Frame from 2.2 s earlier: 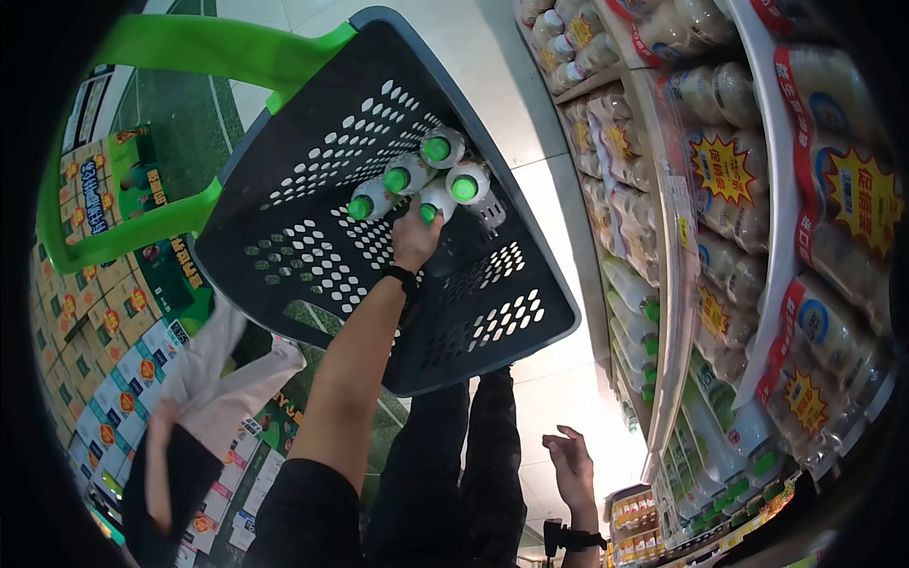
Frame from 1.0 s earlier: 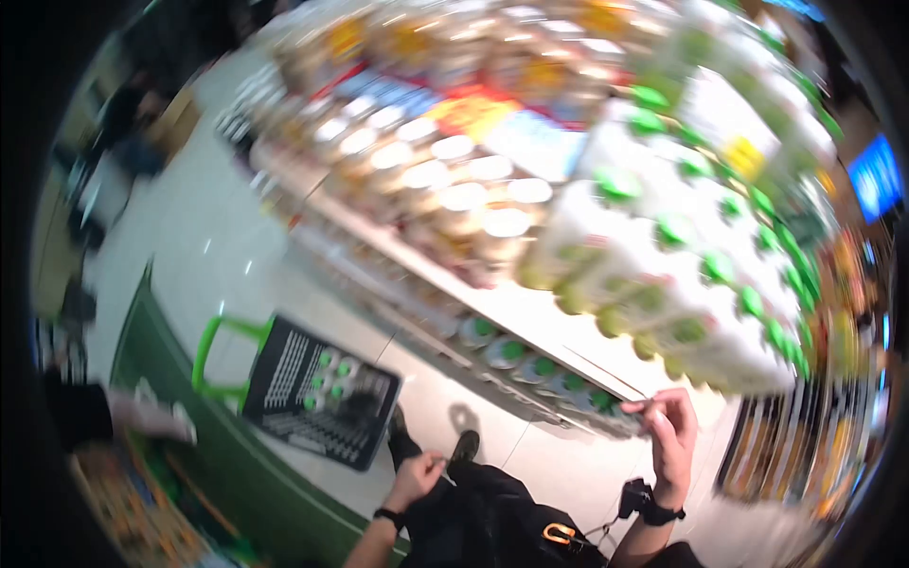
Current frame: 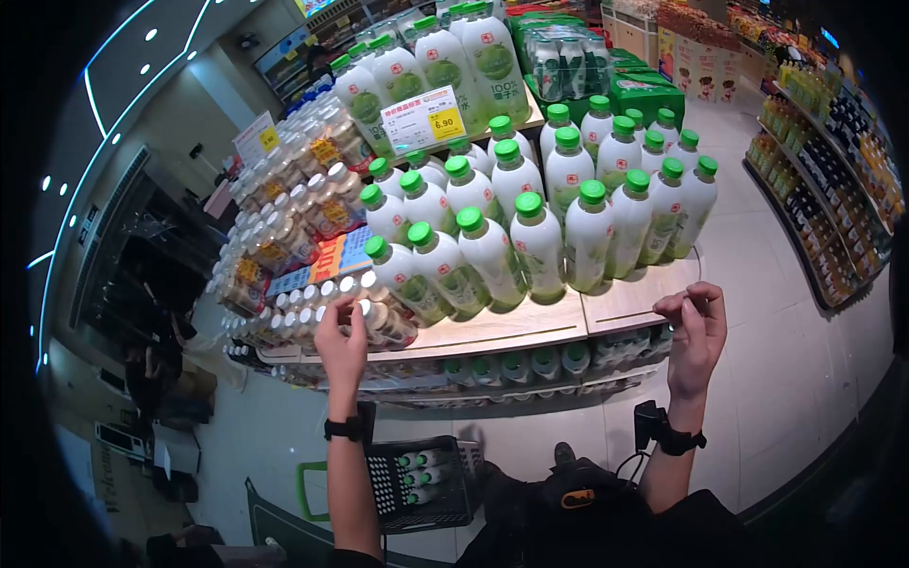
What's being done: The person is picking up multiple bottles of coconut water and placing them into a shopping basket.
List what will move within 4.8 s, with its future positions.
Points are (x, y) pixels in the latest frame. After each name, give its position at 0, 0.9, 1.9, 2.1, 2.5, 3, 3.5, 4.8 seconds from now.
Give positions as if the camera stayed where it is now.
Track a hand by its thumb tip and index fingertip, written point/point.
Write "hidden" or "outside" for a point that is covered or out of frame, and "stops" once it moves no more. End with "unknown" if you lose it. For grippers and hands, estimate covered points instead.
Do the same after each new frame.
white coconut water bottle with green cap: (408, 283) (409, 316) (508, 429) (505, 427) (436, 397) (486, 378) (500, 380) (427, 503)
left hand: (358, 305)/(352, 297) (400, 315)/(379, 316) (459, 463)/(481, 450) (488, 490)/(492, 443) (480, 467)/(424, 418) (456, 514)/(432, 446) (499, 485)/(423, 446) (421, 502)/(408, 501)
right hand: (686, 300)/(688, 286) (634, 360)/(637, 355) (511, 426)/(485, 366) (509, 434)/(476, 365) (456, 482)/(446, 359) (485, 456)/(457, 375) (487, 438)/(488, 352) (478, 418)/(472, 379)

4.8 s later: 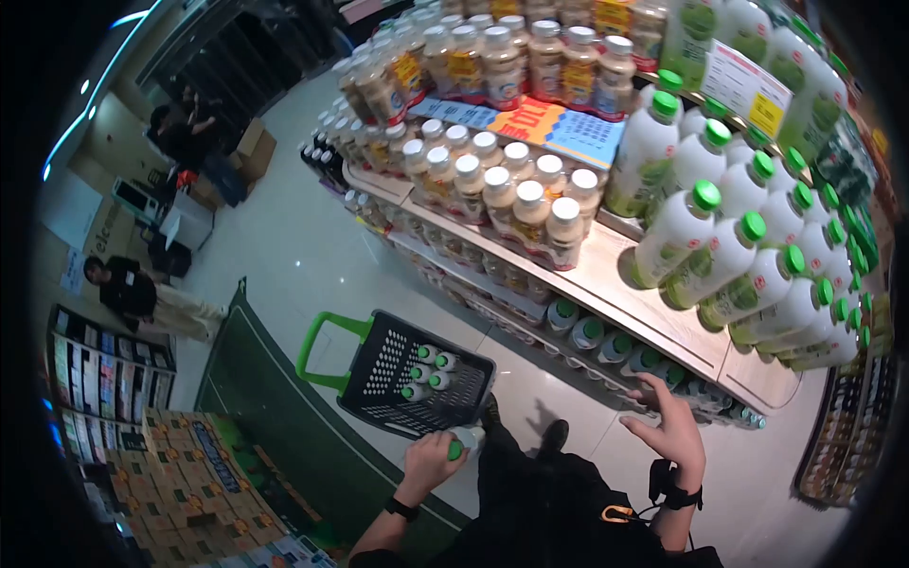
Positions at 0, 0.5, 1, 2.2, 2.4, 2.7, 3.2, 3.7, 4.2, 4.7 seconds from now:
white coconut water bottle with green cap: (463, 443) (422, 399) stops
left hand: (467, 447)/(453, 439) (421, 405)/(408, 405) (428, 398)/(417, 397) (431, 399)/(420, 398) (425, 396)/(418, 389) (428, 398)/(420, 390) (433, 398)/(413, 398) (457, 428)/(455, 427) (483, 449)/(484, 450) (490, 453)/(490, 456)
right hand: (626, 418)/(643, 373) (501, 368)/(498, 351) (480, 407)/(483, 405) (499, 381)/(498, 377) (498, 381)/(498, 378) (502, 387)/(505, 385) (500, 385)/(500, 381) (538, 362)/(533, 351) (748, 393)/(751, 387) (814, 384)/(820, 378)

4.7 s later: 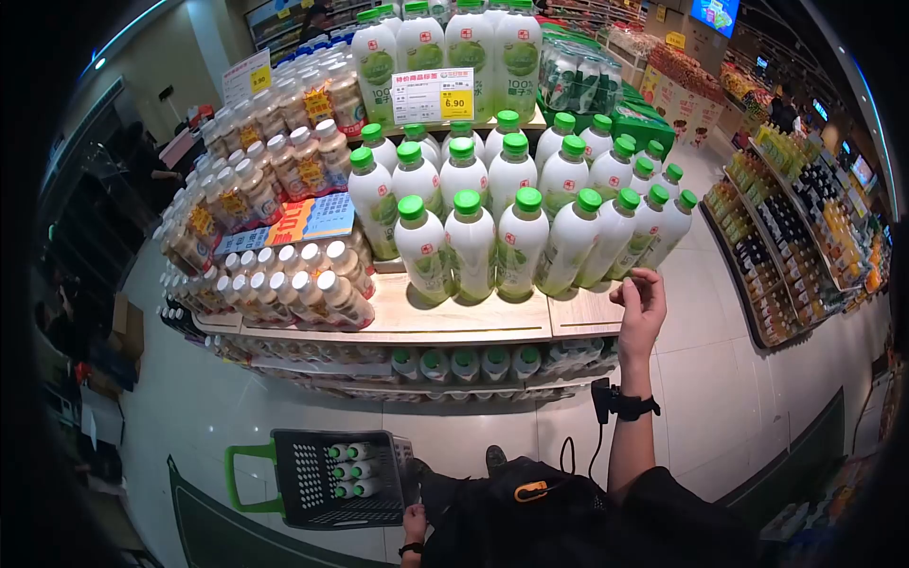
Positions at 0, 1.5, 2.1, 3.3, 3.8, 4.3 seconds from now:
white coconut water bottle with green cap: (425, 251) (428, 250) (429, 295) (431, 352) (438, 345) (457, 341)
left hand: (423, 501)/(426, 504) (428, 205)/(409, 193) (416, 294)/(400, 271) (378, 355)/(367, 341) (365, 386)/(336, 257) (417, 471)/(389, 371)
right hand: (622, 274)/(628, 265) (647, 375)/(650, 371) (471, 342)/(468, 318) (425, 371)/(436, 307) (394, 424)/(389, 330) (456, 372)/(450, 271)

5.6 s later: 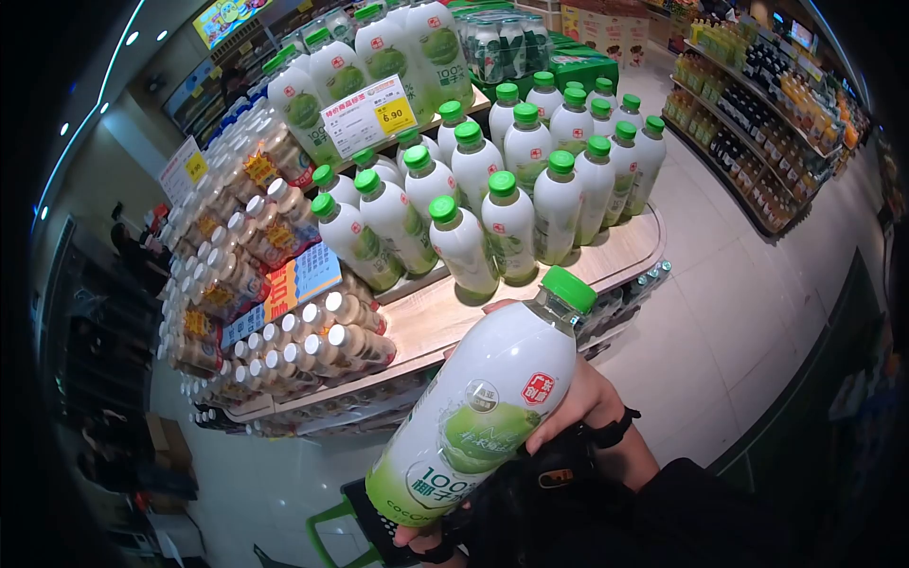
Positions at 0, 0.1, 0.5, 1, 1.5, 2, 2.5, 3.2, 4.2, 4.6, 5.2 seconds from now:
white coconut water bottle with green cap: (479, 405) (479, 405) (474, 403) (470, 408) (474, 409) (474, 413) (439, 462) (408, 545) (395, 522) (404, 507) (435, 473)
left hand: (394, 531)/(421, 458) (396, 532)/(426, 459) (386, 530)/(430, 453) (383, 528)/(420, 454) (387, 518)/(418, 456) (391, 504)/(419, 454) (385, 480)/(417, 445) outside/(309, 566) (402, 522)/(388, 528) (419, 511)/(405, 510) (443, 474)/(432, 472)
right hand: (524, 447)/(487, 311) (524, 450)/(483, 316) (517, 442)/(484, 336) (512, 458)/(472, 326) (516, 454)/(478, 329) (510, 454)/(466, 322) (449, 508)/(382, 419) (464, 538)/(388, 510) (536, 419)/(540, 401) (529, 479)/(567, 467) (560, 474)/(583, 456)

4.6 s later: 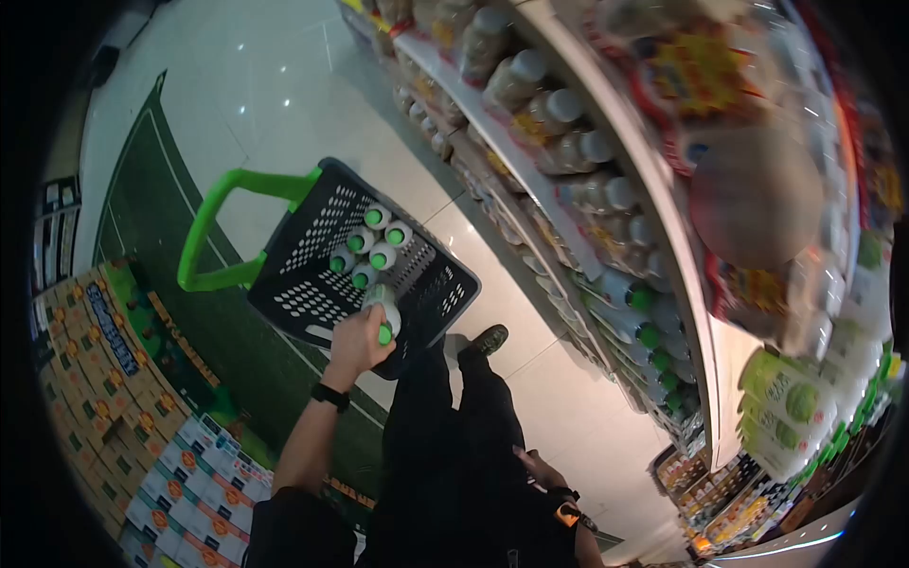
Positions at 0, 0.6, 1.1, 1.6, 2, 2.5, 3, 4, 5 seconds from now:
white coconut water bottle with green cap: (382, 314) (422, 265) (421, 251) (420, 253) (419, 251) (416, 253) (421, 249) (413, 262) (413, 262)
left hand: (390, 336)/(379, 318) (426, 278)/(418, 258) (425, 248)/(406, 244) (420, 248)/(405, 257) (426, 253)/(409, 248) (427, 252)/(404, 260) (430, 250)/(402, 241) (413, 291)/(408, 285) (531, 427)/(529, 415)
right hand: (513, 446)/(526, 456) (500, 431)/(520, 438) (518, 432)/(523, 434) (521, 428)/(532, 430) (519, 439)/(521, 436) (515, 440)/(509, 438) (511, 441)/(521, 441) (503, 429)/(520, 424) (758, 538)/(767, 530)

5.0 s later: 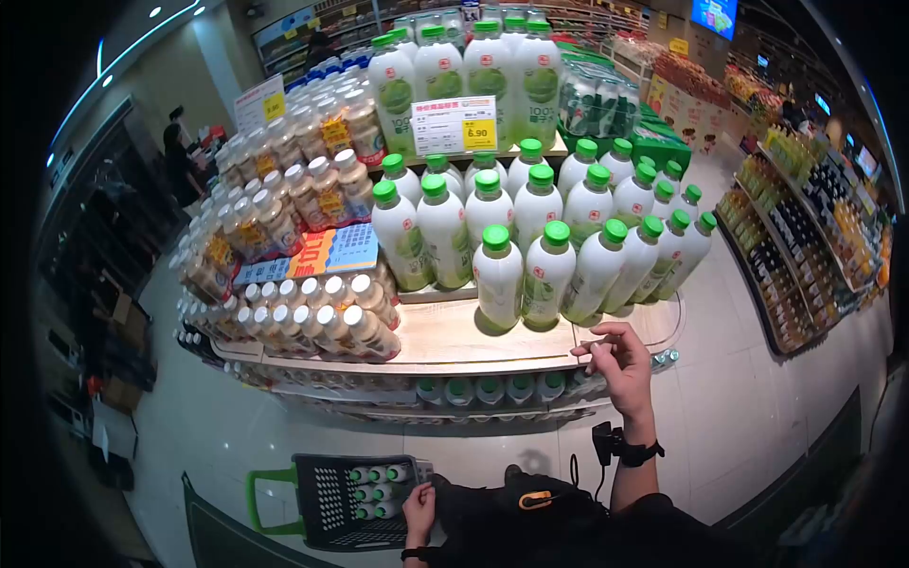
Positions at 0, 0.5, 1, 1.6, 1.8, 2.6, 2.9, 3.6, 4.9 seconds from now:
white coconut water bottle with green cap: (497, 280) (497, 280) (500, 285) (513, 394) (475, 440) (472, 395) (466, 431) (494, 445) (485, 429)
left hand: (433, 486)/(431, 482) (543, 278)/(538, 241) (517, 253)/(502, 231) (545, 370)/(513, 359) (611, 512)/(476, 330) (430, 521)/(412, 464) (377, 550)/(347, 470) (383, 503)/(423, 454) (490, 550)/(364, 482)
right hand: (593, 346)/(592, 329) (681, 372)/(682, 358) (693, 429)/(699, 411) (561, 453)/(528, 354) (542, 499)/(496, 389) (576, 520)/(527, 378) (585, 486)/(561, 348) (590, 491)/(573, 378) (557, 483)/(581, 330)

